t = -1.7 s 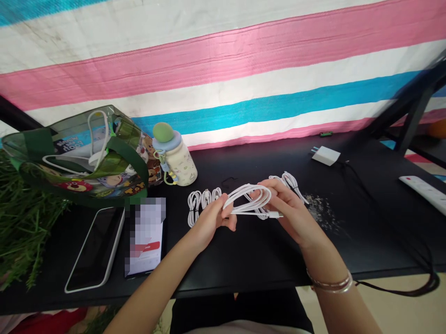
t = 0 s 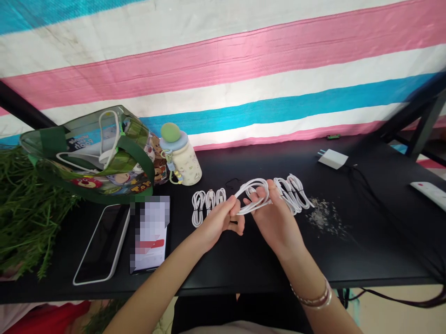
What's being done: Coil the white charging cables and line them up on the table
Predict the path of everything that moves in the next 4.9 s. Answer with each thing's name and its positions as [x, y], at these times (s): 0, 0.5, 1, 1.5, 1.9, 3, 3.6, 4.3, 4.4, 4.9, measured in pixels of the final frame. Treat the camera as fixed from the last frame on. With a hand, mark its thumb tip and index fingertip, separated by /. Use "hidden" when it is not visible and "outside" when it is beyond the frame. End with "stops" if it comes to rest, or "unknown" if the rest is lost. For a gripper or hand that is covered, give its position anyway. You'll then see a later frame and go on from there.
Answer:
white charging cable: [251, 197] [262, 212] [259, 205] [256, 208] [262, 210] [258, 213] [255, 212] [257, 210] stops
left hand: [238, 192]/[231, 216] [261, 221]/[249, 243] [252, 215]/[239, 232] [259, 221]/[245, 225] [247, 211]/[249, 204] [246, 214]/[252, 209] [247, 219]/[249, 212] [249, 217]/[252, 202] [249, 215]/[251, 201] [246, 209]/[252, 214]
right hand: [271, 189]/[268, 187] [274, 185]/[271, 199] [281, 183]/[259, 190] [258, 185]/[255, 186] [267, 185]/[269, 194] [280, 188]/[260, 195] [267, 183]/[256, 194] stops

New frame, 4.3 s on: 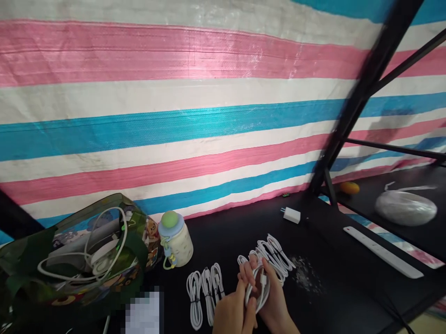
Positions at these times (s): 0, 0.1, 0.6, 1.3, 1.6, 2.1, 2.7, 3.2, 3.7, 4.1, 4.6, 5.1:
white charging cable: [257, 288] [257, 288] [255, 286] [244, 253] [235, 253] [237, 252] [235, 253] [234, 253] [228, 248] stops
left hand: [251, 297]/[249, 275] [251, 295]/[248, 274] [248, 290]/[253, 294] [234, 252]/[235, 242] [224, 254]/[228, 251] [226, 254]/[228, 244] [225, 253]/[231, 239] [223, 253]/[228, 239] [216, 251]/[221, 237] [217, 251]/[221, 238] [219, 253]/[221, 239] [222, 253]/[222, 237]
right hand: [260, 256]/[255, 272] [260, 255]/[255, 271] [259, 255]/[254, 272] [249, 230]/[242, 241] [238, 231]/[233, 235] [234, 239]/[233, 233] [243, 229]/[229, 236] [241, 227]/[226, 233] [238, 237]/[239, 245] [233, 248]/[232, 244] [236, 246]/[233, 241] [235, 241]/[230, 234]

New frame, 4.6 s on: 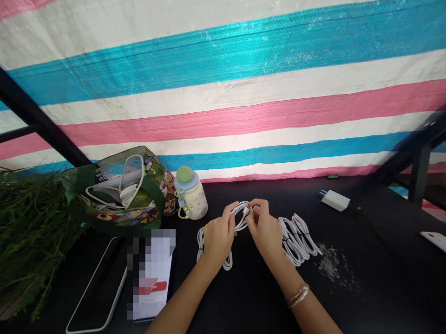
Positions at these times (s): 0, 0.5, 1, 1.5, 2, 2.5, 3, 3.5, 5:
white charging cable: [240, 215] [240, 214] [243, 216] [236, 213] [236, 213] [235, 213] [236, 217] [236, 224] [243, 219]
left hand: [230, 215]/[234, 204] [233, 216]/[236, 202] [232, 217]/[239, 205] [227, 213]/[231, 203] [226, 213]/[230, 202] [226, 213]/[232, 203] [227, 215]/[234, 206] [229, 217]/[236, 210] [231, 222]/[239, 213]
right hand: [249, 213]/[246, 208] [249, 207]/[245, 200] [246, 209]/[242, 198] [246, 212]/[239, 209] [244, 212]/[236, 214] [242, 212]/[234, 214] [241, 212]/[232, 215] [236, 215]/[229, 220] [251, 214]/[239, 208]

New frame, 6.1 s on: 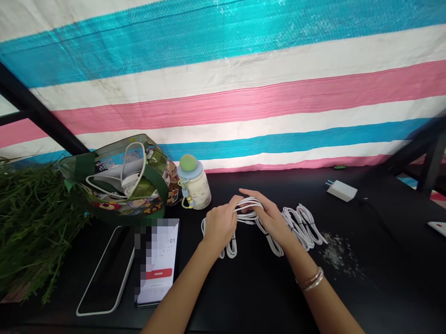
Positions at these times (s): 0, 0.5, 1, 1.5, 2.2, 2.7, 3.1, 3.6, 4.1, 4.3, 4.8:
white charging cable: [246, 210] [248, 211] [250, 212] [249, 211] [235, 197] [241, 199] [253, 206] [258, 214] stops
left hand: [229, 211]/[239, 201] [233, 212]/[241, 203] [238, 212]/[246, 210] [241, 205]/[246, 208] [225, 191]/[236, 195] [229, 197]/[236, 199] [242, 206]/[245, 205] [251, 216]/[249, 206] [256, 217]/[259, 216] [258, 220]/[261, 215] [260, 227]/[259, 215]
right hand: [249, 203]/[236, 193] [251, 199]/[238, 200] [251, 195]/[245, 205] [253, 191]/[245, 206] [236, 223]/[236, 208] [237, 209]/[245, 196] [248, 196]/[251, 190] [261, 188]/[262, 203] [263, 193]/[270, 207] [264, 192]/[267, 206] [254, 193]/[256, 209]

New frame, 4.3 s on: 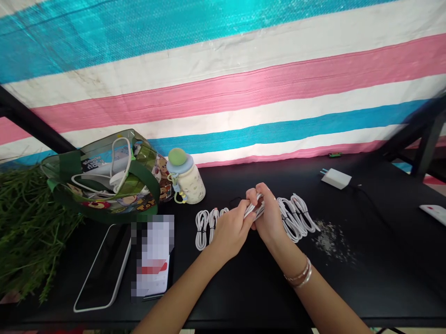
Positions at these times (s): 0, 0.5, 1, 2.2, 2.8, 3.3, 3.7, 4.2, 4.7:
white charging cable: [254, 207] [252, 207] [250, 209] [230, 190] [236, 195] [246, 200] [247, 200] [242, 199] [228, 191]
left hand: [250, 211]/[254, 207] [252, 219]/[251, 206] [249, 209]/[251, 205] [222, 189]/[222, 195] [229, 194]/[228, 196] [238, 199]/[237, 201] [240, 197]/[237, 201] [237, 195]/[234, 194] [221, 186]/[221, 189]
right hand: [254, 184]/[258, 197] [243, 185]/[247, 202] [249, 181]/[252, 195] [240, 191]/[233, 190] [237, 198]/[233, 200] [232, 194]/[238, 192] [234, 194]/[239, 193] [239, 194]/[239, 200] [233, 199]/[230, 202]

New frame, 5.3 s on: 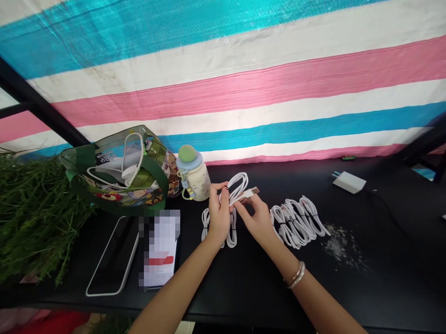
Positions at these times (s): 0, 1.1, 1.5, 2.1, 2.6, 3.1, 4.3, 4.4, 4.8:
black twist tie: [233, 199] [235, 188] [241, 191] [245, 190] [243, 190] stops
left hand: [227, 183]/[227, 188] [232, 190]/[230, 184] [235, 193]/[237, 189] [238, 197]/[241, 190] [242, 199]/[238, 190] [238, 197]/[234, 188] [235, 192]/[233, 187] stops
right hand: [234, 201]/[234, 205] [239, 199]/[234, 202] [242, 193]/[240, 193] [246, 192]/[245, 198] [247, 192]/[245, 197] [247, 194]/[240, 193] [249, 193]/[238, 194] [251, 193]/[241, 190] [256, 186]/[257, 184]

